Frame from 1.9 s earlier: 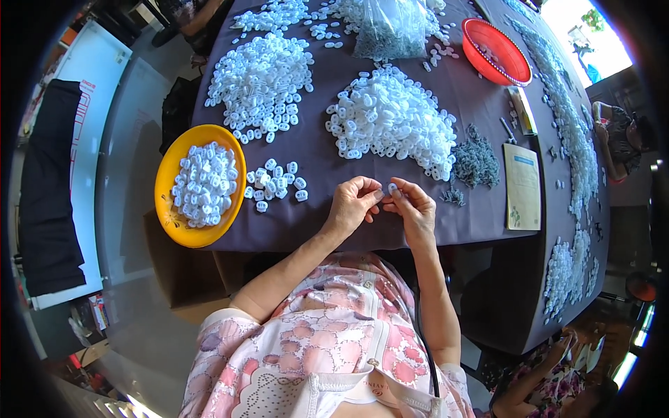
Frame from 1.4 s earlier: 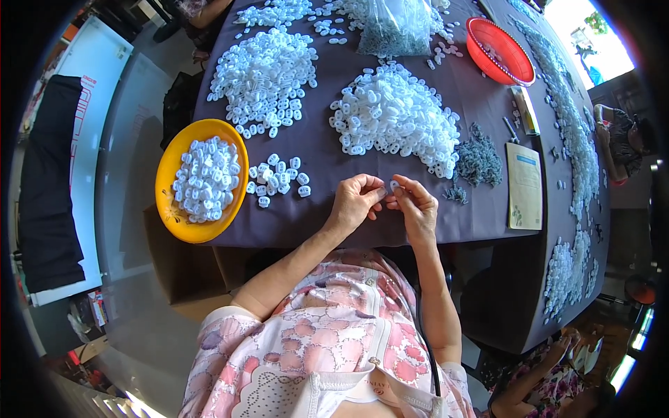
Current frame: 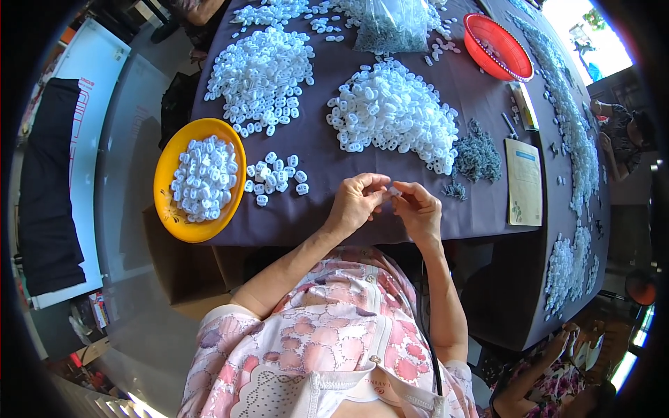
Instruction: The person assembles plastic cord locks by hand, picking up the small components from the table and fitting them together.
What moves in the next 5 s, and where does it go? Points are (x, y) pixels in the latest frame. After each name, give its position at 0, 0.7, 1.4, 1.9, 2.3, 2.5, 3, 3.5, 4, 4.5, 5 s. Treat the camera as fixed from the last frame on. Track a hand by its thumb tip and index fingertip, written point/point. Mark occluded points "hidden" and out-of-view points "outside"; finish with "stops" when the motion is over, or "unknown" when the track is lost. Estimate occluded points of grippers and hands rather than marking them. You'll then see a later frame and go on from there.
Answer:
white plastic cord lock: (393, 191) (395, 204) hidden hidden (397, 199) (398, 203) (355, 196) (313, 189) (309, 188) stops
left hand: (388, 191)/(390, 188) (395, 204)/(395, 204) (396, 209)/(396, 208) (396, 219)/(395, 215) (394, 194)/(392, 201) (394, 194)/(390, 203) (388, 198)/(386, 202) (308, 186)/(303, 193) (359, 145)/(356, 133) (379, 176)/(376, 174) (391, 168)/(391, 160)
right hand: (395, 197)/(394, 186) (407, 209)/(401, 200) (406, 209)/(405, 204) (407, 213)/(403, 209) (394, 212)/(399, 193) (394, 211)/(399, 194) (392, 216)/(397, 199) (446, 196)/(446, 193) (443, 199)/(445, 198) (422, 201)/(424, 200) (422, 200)/(424, 197)

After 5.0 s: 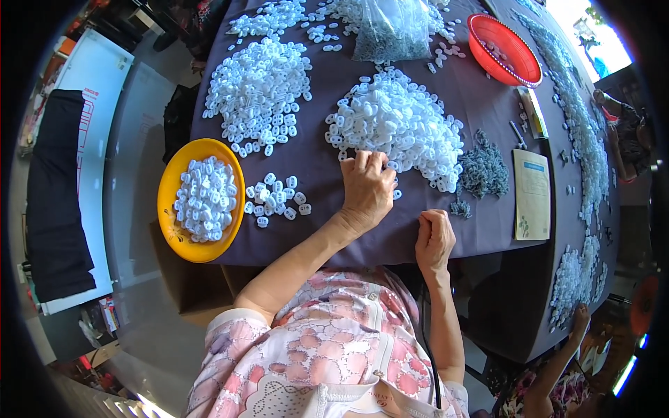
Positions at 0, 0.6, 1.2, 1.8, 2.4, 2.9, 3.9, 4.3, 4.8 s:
white plastic cord lock: hidden hidden (397, 194) (397, 194) (397, 194) (397, 193) (388, 213) (388, 213) hidden
handful of white cord lock shells: (385, 170) (359, 183) (369, 187) stops
left hand: (393, 185)/(393, 176) (395, 178)/(397, 173) (382, 215)/(386, 210) (384, 218)/(387, 214) (387, 222)/(389, 219) (378, 211)/(380, 207) (382, 213)/(385, 211) (383, 212)/(384, 210) (404, 231)/(410, 225)
right hand: (424, 217)/(427, 215) (426, 217)/(428, 215) (396, 220)/(396, 216) (394, 225)/(395, 221) (391, 225)/(396, 220) (402, 195)/(399, 185) (390, 216)/(390, 206) (387, 220)/(388, 207) (417, 235)/(412, 228)

